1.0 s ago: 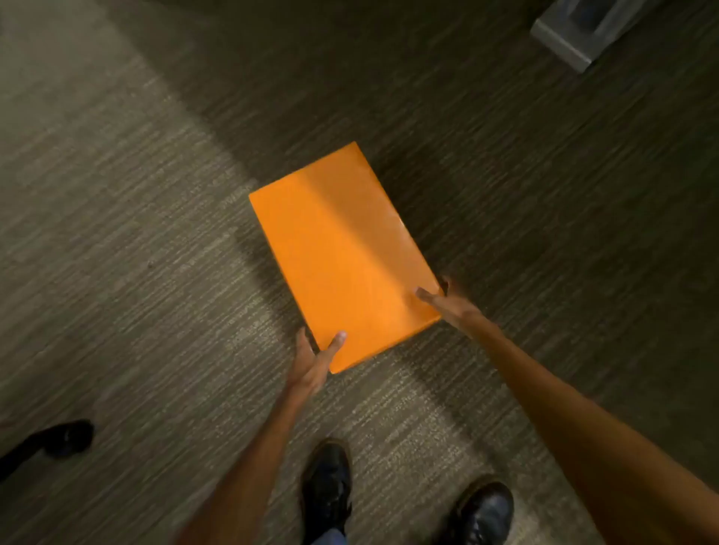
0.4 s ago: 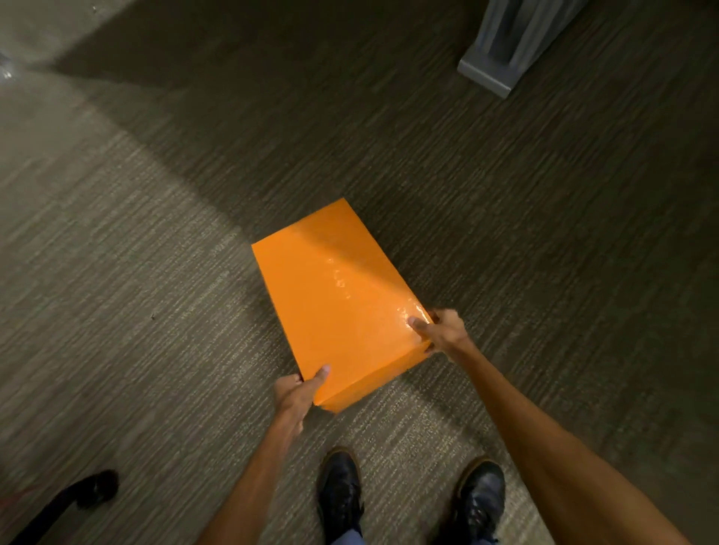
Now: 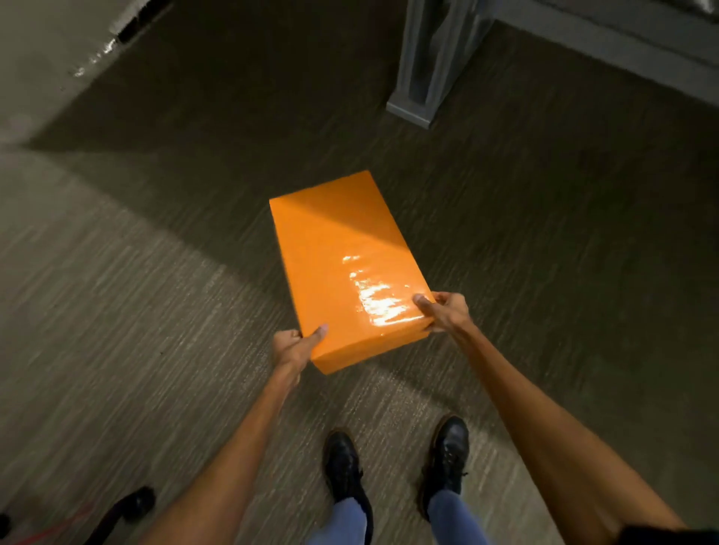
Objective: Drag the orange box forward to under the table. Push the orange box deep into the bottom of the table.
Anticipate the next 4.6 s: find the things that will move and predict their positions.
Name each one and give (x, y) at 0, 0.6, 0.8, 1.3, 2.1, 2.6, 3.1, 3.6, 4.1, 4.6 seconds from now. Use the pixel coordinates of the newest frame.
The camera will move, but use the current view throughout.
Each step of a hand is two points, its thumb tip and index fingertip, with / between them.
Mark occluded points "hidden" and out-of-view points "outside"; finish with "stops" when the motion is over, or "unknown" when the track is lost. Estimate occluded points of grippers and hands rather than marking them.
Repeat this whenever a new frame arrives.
orange box: (349, 265) (507, 247) (577, 256) outside outside (714, 292) (714, 295) (717, 292) outside outside
left hand: (326, 331)/(318, 341) (440, 310)/(411, 307) (504, 314)/(460, 299) (650, 332)/(592, 307) outside (663, 305)/(644, 307) (675, 309)/(682, 285) (664, 322)/(675, 299) (672, 299)/(686, 277) (687, 268)/(702, 250)
right hand: (414, 299)/(423, 301) (573, 335)/(576, 342) (640, 358)/(638, 362) outside outside outside outside (682, 332)/(709, 308) (693, 308)/(718, 284) (708, 278)/outside

